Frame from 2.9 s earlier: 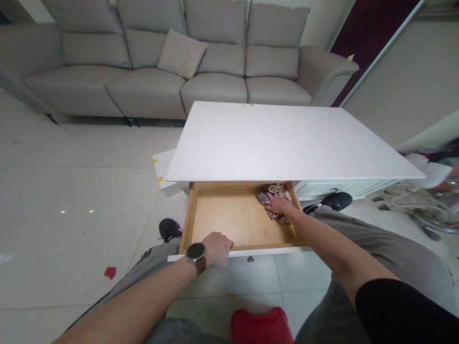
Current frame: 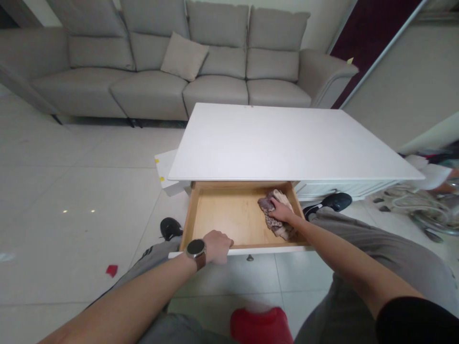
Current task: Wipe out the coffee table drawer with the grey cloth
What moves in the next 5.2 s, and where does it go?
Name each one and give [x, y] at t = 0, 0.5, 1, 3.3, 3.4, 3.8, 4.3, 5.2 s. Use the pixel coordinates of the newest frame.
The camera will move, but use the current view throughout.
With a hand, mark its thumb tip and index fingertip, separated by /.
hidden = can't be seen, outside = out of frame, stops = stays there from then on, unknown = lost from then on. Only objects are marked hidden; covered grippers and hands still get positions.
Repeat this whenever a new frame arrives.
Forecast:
grey patterned cloth: [277, 212] [274, 221] hidden [236, 204] [213, 205] [233, 202] [274, 205] [264, 203]
right hand: [270, 214]/[268, 203] [274, 232]/[266, 220] unknown

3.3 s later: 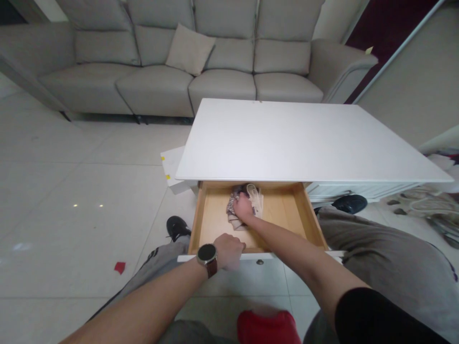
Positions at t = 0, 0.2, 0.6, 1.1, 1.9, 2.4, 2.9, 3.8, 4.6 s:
grey patterned cloth: [245, 204] [220, 205] [241, 202] [284, 206] [274, 203] [224, 201] [222, 219] [283, 204] hidden
left hand: [235, 263]/[239, 254] [234, 263]/[238, 256] [235, 262]/[241, 255] [234, 263]/[240, 256] [233, 258]/[237, 253] [233, 262]/[237, 255] [231, 262]/[236, 256] [234, 263]/[240, 255] [234, 249]/[239, 245]
right hand: [236, 200]/[238, 198] [212, 203]/[214, 200] [233, 203]/[232, 195] [279, 217]/[274, 205] [263, 209]/[262, 195] [220, 214]/[211, 201] [215, 237]/[204, 225] [269, 208]/[274, 194] unknown

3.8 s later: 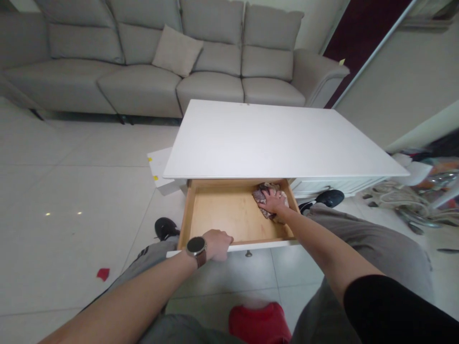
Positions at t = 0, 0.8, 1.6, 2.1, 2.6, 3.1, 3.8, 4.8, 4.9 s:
grey patterned cloth: [270, 201] hidden [271, 200] [271, 204] [271, 203] [271, 203] [268, 203] [272, 211] [272, 213]
left hand: [223, 257]/[229, 249] [223, 243]/[228, 240] [223, 253]/[229, 246] [222, 258]/[228, 250] stops

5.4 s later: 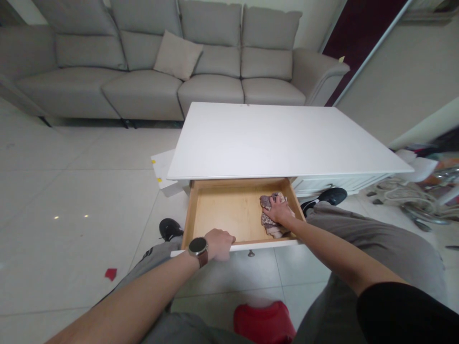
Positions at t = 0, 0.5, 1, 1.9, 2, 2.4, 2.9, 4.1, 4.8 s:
grey patterned cloth: [276, 214] [276, 213] [275, 214] [268, 211] [267, 211] [262, 207] [242, 204] [237, 200] [273, 206]
right hand: [263, 209]/[271, 199] [262, 209]/[270, 200] [261, 212]/[269, 201] [260, 223]/[254, 207] [260, 224]/[253, 208] [258, 223]/[247, 208] [239, 221]/[228, 207] [234, 212]/[224, 199] [260, 204]/[264, 194]

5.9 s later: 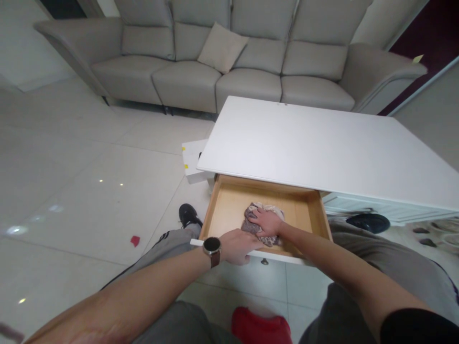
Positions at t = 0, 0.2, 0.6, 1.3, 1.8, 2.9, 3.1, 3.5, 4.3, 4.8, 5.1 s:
grey patterned cloth: [263, 222] [245, 215] [228, 220] [254, 199] [297, 223] [258, 222] [235, 218] [229, 208] [290, 203] [297, 221] [298, 236]
right hand: [256, 237]/[250, 222] [234, 227]/[233, 216] [222, 233]/[216, 222] [247, 207]/[243, 195] [287, 220]/[286, 207] [258, 233]/[243, 223] [234, 230]/[223, 222] [227, 216]/[218, 210] [282, 211]/[275, 199] [296, 232]/[286, 217] [301, 251]/[288, 238]

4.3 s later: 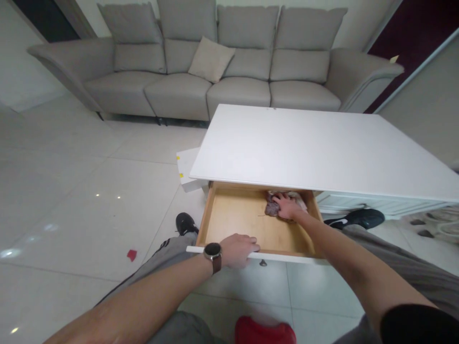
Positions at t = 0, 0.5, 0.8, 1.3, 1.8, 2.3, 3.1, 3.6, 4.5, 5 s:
grey patterned cloth: [285, 204] [293, 222] [295, 237] [292, 228] [284, 206] [283, 214] [273, 230] [266, 208] [256, 229] [252, 227]
left hand: [251, 260]/[254, 257] [253, 263]/[254, 260] [252, 262]/[254, 262] [253, 262]/[257, 263] [250, 262]/[256, 260] [251, 263]/[256, 260] [250, 265]/[265, 261] [250, 264]/[266, 260] [252, 262]/[256, 261] [253, 263]/[256, 261]
right hand: [278, 212]/[270, 201] [293, 233]/[282, 218] [300, 252]/[285, 239] [292, 238]/[281, 224] [282, 214]/[273, 201] [279, 225]/[271, 208] [273, 243]/[261, 228] [261, 216]/[255, 201] [252, 244]/[242, 227] [248, 241]/[239, 227]

